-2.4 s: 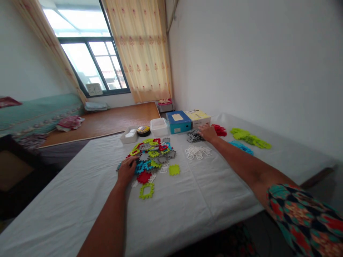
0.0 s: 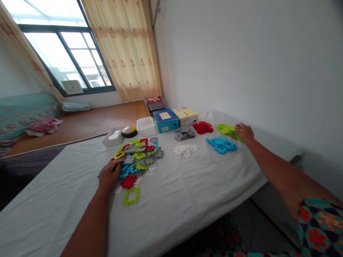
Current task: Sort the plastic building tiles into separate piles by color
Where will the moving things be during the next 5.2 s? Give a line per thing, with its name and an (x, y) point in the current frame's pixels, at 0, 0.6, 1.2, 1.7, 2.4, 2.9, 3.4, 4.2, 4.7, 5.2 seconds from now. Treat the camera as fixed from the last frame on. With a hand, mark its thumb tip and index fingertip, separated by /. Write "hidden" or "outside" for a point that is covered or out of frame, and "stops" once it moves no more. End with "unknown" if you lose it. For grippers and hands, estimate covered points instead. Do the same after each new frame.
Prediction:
solid lime green tile: (141, 166) (141, 166) (144, 166) (150, 185) (149, 191) (183, 161) (243, 134) hidden hidden hidden
lime green frame tile: hidden hidden hidden hidden hidden hidden hidden (155, 152) (155, 165) (224, 126)
right hand: (234, 126)/(234, 127) (155, 171)/(149, 165) (150, 165)/(148, 164) (155, 191)/(149, 183) (155, 196)/(147, 189) (188, 165)/(185, 160) (240, 134)/(244, 131) (151, 157)/(157, 150) (158, 169)/(156, 163) (221, 128)/(223, 125)

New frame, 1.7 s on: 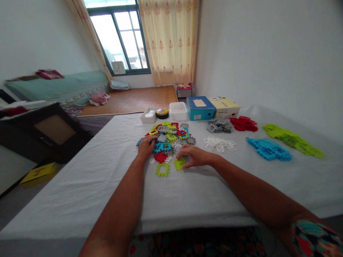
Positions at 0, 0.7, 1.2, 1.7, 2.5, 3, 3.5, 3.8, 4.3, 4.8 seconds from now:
solid lime green tile: (180, 164) (178, 169) (217, 152) (304, 142) hidden hidden hidden hidden hidden hidden
lime green frame tile: hidden hidden hidden hidden (185, 136) (185, 148) (277, 126) (289, 129) hidden hidden
right hand: (183, 171)/(178, 162) (183, 175)/(176, 166) (224, 158)/(219, 152) (299, 140)/(307, 139) (180, 140)/(186, 135) (188, 152)/(186, 147) (271, 127)/(275, 124) (287, 128)/(295, 127) (196, 141)/(193, 136) (172, 143)/(172, 141)

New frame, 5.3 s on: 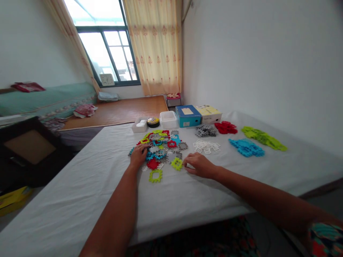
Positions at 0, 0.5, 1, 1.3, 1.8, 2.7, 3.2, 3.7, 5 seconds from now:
lime green frame tile: (177, 163) (179, 163) (255, 129) (268, 135) hidden hidden hidden hidden hidden
lime green toothed frame tile: (156, 176) (156, 176) (156, 176) (156, 176) (156, 176) (183, 187) (264, 134) hidden hidden
solid grey toothed tile: (173, 158) (173, 158) (173, 158) (173, 158) (173, 158) (173, 158) (173, 158) (173, 158) (201, 129)
right hand: (186, 166)/(185, 166) (176, 173)/(177, 162) (243, 131)/(248, 127) (260, 133)/(266, 129) (171, 178)/(167, 169) (188, 193)/(180, 184) (256, 134)/(261, 132) (212, 139)/(210, 134) (197, 126)/(198, 123)

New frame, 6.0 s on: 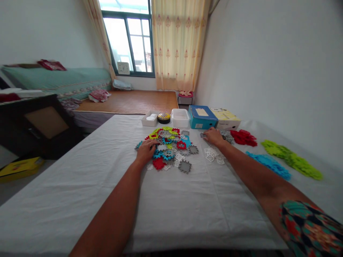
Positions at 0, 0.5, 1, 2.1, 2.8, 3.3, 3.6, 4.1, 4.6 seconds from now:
red frame tile: (181, 146) (181, 146) (181, 146) (185, 144) (194, 130) hidden hidden hidden hidden
left hand: (154, 146)/(159, 144) (154, 146)/(158, 144) (155, 146)/(159, 144) (155, 147)/(159, 145) (146, 145)/(147, 144) (145, 144)/(146, 145) (148, 146)/(150, 144) (172, 158)/(173, 153) (165, 155)/(166, 151)
right hand: (202, 138)/(202, 136) (197, 150)/(194, 142) (188, 146)/(187, 142) (183, 149)/(184, 142) (196, 135)/(197, 130) unknown

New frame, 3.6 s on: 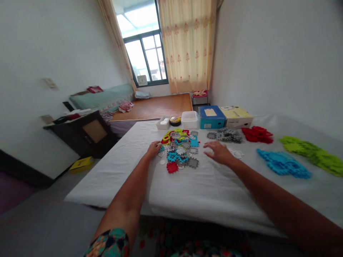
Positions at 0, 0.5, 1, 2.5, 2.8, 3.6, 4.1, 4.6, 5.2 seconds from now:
left hand: (162, 145)/(163, 143) (180, 154)/(181, 151) (174, 152)/(175, 149) (170, 151)/(173, 147) (182, 157)/(183, 153) (189, 152)/(193, 150) (188, 154)/(195, 150) (172, 147)/(176, 143) (186, 161)/(187, 154)
right hand: (208, 150)/(206, 146) (209, 159)/(204, 158) (211, 158)/(206, 157) (205, 139)/(204, 135) (199, 151)/(196, 148) (195, 152)/(192, 148) (196, 157)/(196, 151) (213, 133)/(216, 128) (194, 168)/(193, 158)

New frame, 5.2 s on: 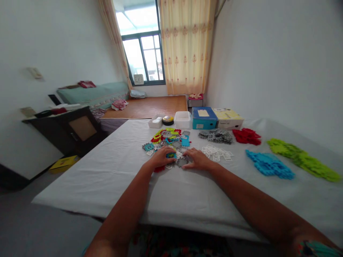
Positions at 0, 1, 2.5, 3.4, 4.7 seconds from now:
grey toothed square tile: (182, 161) (193, 145) hidden hidden hidden
left hand: (176, 160)/(177, 154) (171, 164)/(171, 160) (156, 149)/(158, 146) (180, 157)/(178, 158) (150, 149)/(151, 149)
right hand: (184, 168)/(183, 157) (195, 149)/(194, 143) (214, 137)/(217, 129) (190, 157)/(186, 155) (184, 163)/(181, 158)

